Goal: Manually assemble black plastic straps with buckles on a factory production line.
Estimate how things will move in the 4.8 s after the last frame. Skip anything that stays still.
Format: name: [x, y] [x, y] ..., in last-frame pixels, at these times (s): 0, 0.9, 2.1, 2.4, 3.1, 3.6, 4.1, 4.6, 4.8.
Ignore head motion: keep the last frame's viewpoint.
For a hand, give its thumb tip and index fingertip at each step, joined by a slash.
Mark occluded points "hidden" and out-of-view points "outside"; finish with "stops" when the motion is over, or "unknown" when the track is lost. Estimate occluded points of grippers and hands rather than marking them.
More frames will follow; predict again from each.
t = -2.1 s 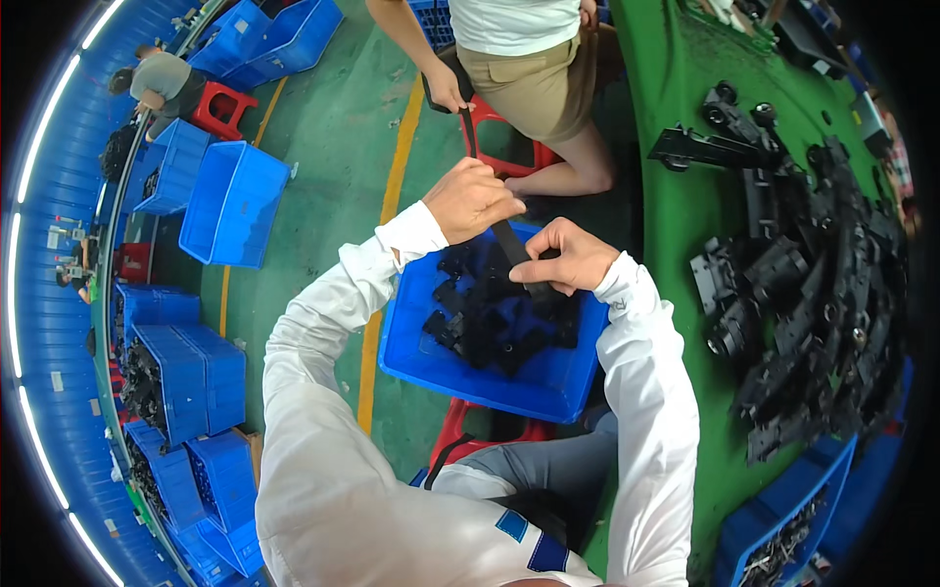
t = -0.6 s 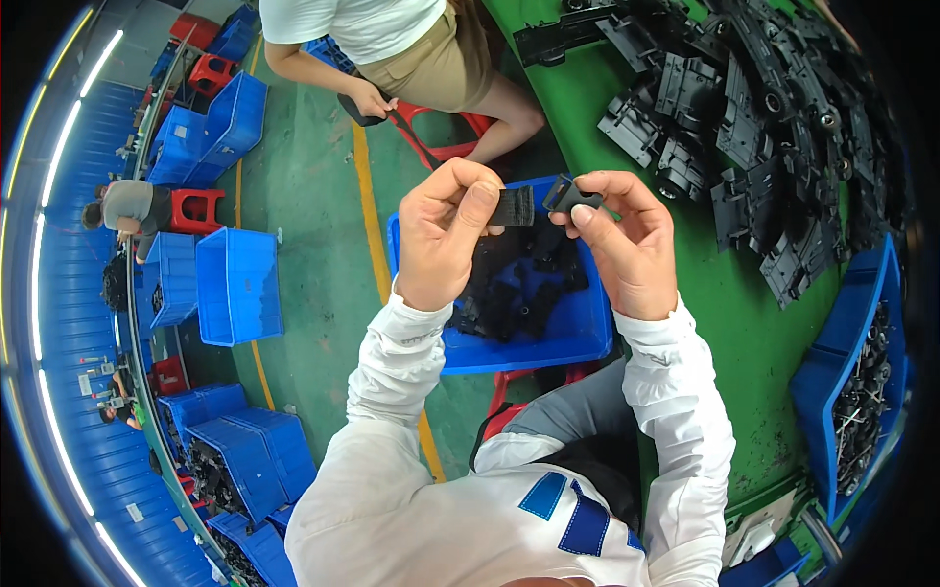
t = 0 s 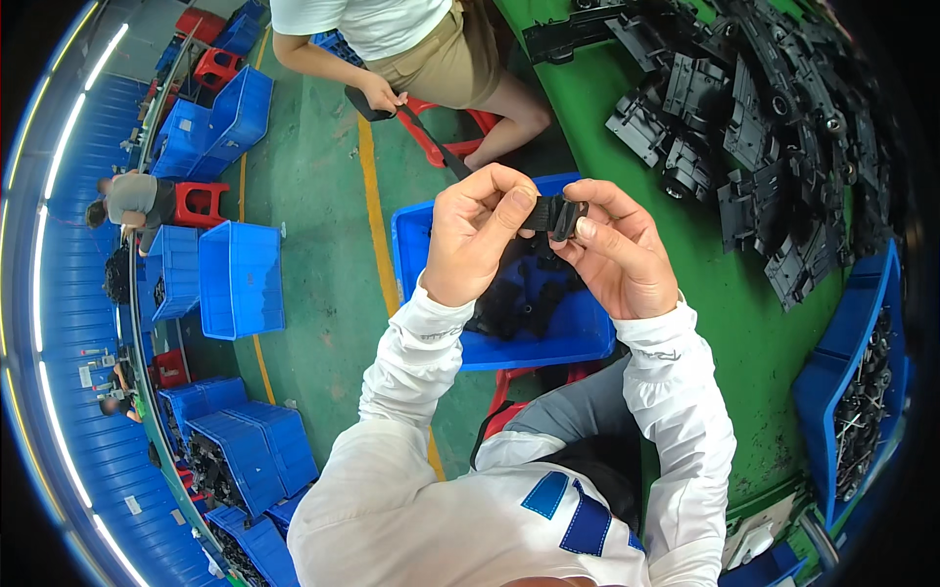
black webbing strap: [457, 167] [451, 155] [468, 171] [429, 227] [460, 220] [471, 238] [465, 242] [451, 237] [448, 234]
black plastic buckle: [567, 219] [557, 220] [509, 189] [449, 183] stops
left hand: [529, 190]/[537, 199] [532, 198]/[513, 191] [422, 264]/[407, 263] [365, 358]/[366, 337] [443, 194]/[426, 196] [443, 188]/[432, 191] [444, 178]/[411, 183] [443, 180]/[427, 179] [442, 178]/[423, 174]
right hand: [589, 225]/[570, 188] [552, 238]/[567, 205] [504, 198]/[512, 170] [465, 192]/[442, 169] [468, 180]/[449, 165] stops

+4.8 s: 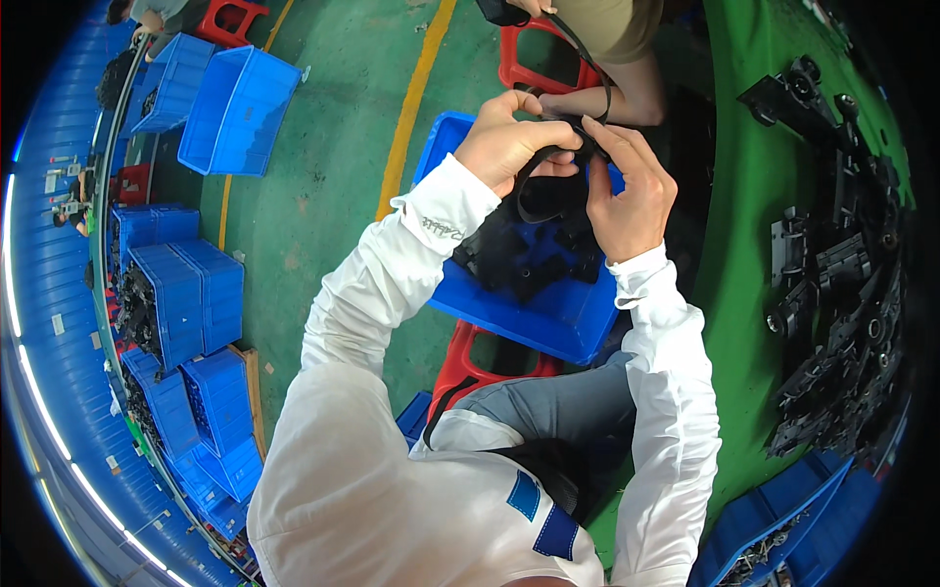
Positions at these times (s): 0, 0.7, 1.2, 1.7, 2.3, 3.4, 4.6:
black webbing strap: [543, 198] [562, 192] [611, 103] [601, 110] [598, 99] [625, 92] hidden
black plastic buckle: [586, 142] [594, 133] [600, 130] [602, 141] [598, 140] [619, 126] hidden
left hand: [576, 133]/[546, 109] [578, 123]/[549, 112] [592, 145]/[588, 116] [581, 130]/[582, 123] [579, 136]/[574, 135] [609, 147]/[598, 131] [621, 63]/[624, 45]
right hand: [606, 157]/[593, 122] [605, 149]/[605, 120] [612, 146]/[615, 119] [615, 151]/[623, 107] [605, 153]/[619, 126] [635, 136]/[641, 110] [618, 559]/[652, 560]

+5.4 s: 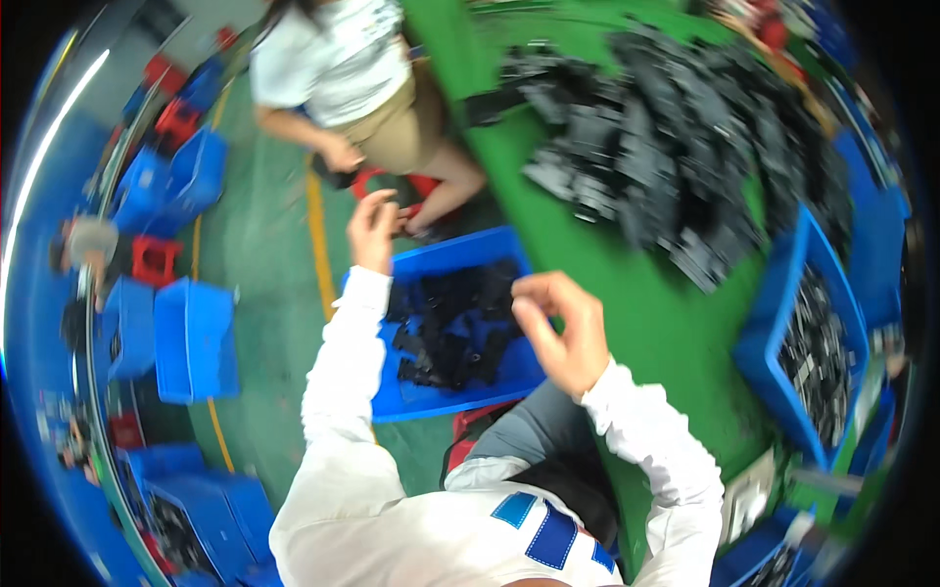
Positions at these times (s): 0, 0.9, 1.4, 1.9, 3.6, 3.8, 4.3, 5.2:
black webbing strap: [385, 188] [376, 215] [376, 213] [380, 213] [381, 209] [380, 209] [383, 203] [397, 166]
black plastic buckle: [399, 214] [391, 212] [392, 210] [400, 208] [402, 211] [402, 211] [398, 200] [341, 222]
left hand: [391, 204]/[392, 194] [384, 210]/[379, 199] [388, 210]/[378, 198] [397, 209]/[396, 194] [397, 221]/[402, 200] [396, 224]/[400, 200] [402, 213]/[398, 187] [355, 225]/[338, 207]
right hand: [525, 302]/[528, 291] [401, 200]/[406, 191] [403, 200]/[414, 189] [408, 199]/[419, 183] [418, 202]/[428, 184] [416, 201]/[424, 184] [408, 196]/[418, 185] [466, 122]/[463, 122]

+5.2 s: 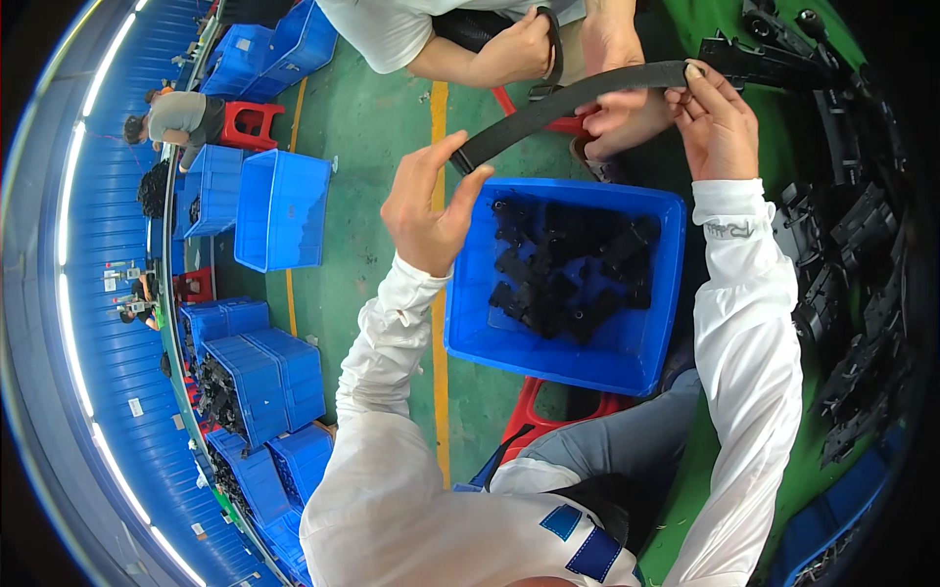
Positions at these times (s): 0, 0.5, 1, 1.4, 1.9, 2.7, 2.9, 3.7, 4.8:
black webbing strap: [573, 95] [653, 67] outside outside outside [574, 57] [592, 34] [466, 219] [620, 196]
black plastic buckle: [463, 161] [441, 224] [509, 223] [510, 241] [499, 268] [634, 165] [677, 175] [675, 160] [661, 192]
left hand: [484, 169]/[462, 138] [454, 227]/[432, 198] [538, 237]/[497, 190] [488, 250]/[522, 189] [431, 262]/[537, 219] [618, 178]/[627, 137] [672, 181]/[700, 144] outside/[316, 565] [628, 180]/[637, 156]
right hand: [694, 68]/[685, 62] [724, 66]/[720, 59] [720, 66]/[712, 54] [710, 66]/[701, 52] [704, 68]/[701, 50] [616, 175]/[605, 133] [669, 183]/[654, 155] [681, 177]/[662, 161] [678, 195]/[651, 165]

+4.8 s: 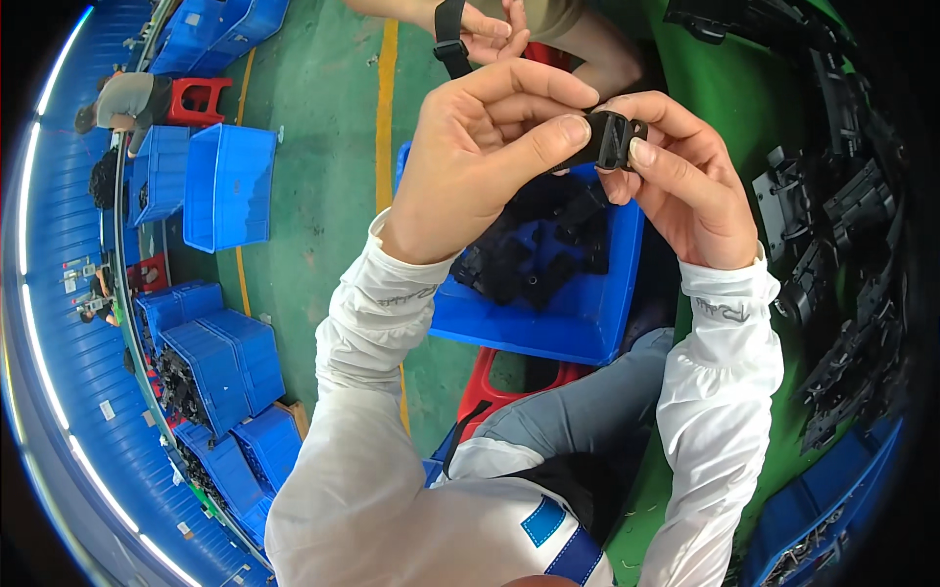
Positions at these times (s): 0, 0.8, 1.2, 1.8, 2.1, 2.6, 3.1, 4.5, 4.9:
black webbing strap: [566, 147] [521, 136] [541, 146] [579, 68] [671, 135] [612, 159] [605, 193] [559, 120] [493, 80]
black plastic buckle: [618, 142] [614, 150] [620, 116] [632, 107] [651, 97] [616, 114] [612, 121] [610, 149] [608, 145]
left hand: [575, 126]/[588, 99] [575, 120]/[576, 101] [603, 141]/[592, 113] [597, 140]/[593, 138] [645, 326]/[630, 354] [603, 292]/[555, 209] [543, 206]/[528, 120] [507, 48]/[515, 62] [440, 53]/[442, 69]
right hand: [640, 146]/[605, 111] [633, 157]/[609, 111] [623, 133]/[605, 93] [630, 120]/[622, 84] [653, 114]/[640, 83] [623, 135]/[607, 83] [621, 145]/[611, 102] [641, 168]/[594, 122] [631, 165]/[594, 127]

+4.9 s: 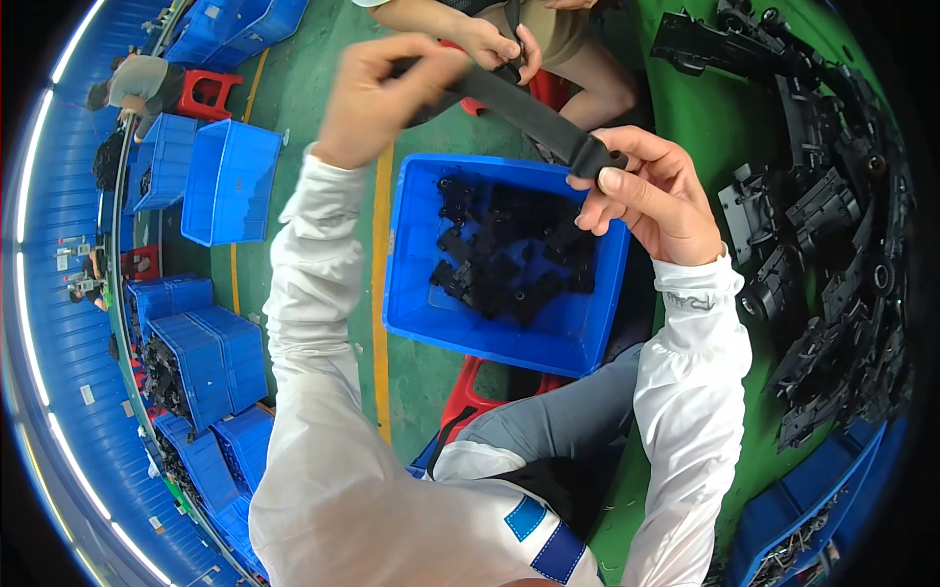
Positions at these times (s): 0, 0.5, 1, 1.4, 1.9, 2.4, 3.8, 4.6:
black webbing strap: [507, 100] [466, 92] [511, 210] [503, 252] [537, 264] [543, 357] [517, 334] [559, 304]
black plastic buckle: [596, 158] [604, 147] [615, 242] [500, 450] [512, 482] hidden [669, 420] [665, 447]
left hand: [467, 73]/[466, 86] [470, 80]/[465, 89] [560, 306]/[550, 287] [511, 128]/[499, 126] [530, 122]/[533, 113] [586, 317]/[563, 284] [587, 426]/[585, 438] [609, 436]/[616, 387]
right hand: [614, 175]/[586, 143] [624, 155]/[596, 131] [645, 239]/[605, 228] [524, 452]/[493, 444] [532, 487]/[512, 479] [534, 516]/[541, 508] [666, 435]/[685, 398] [675, 456]/[681, 401]

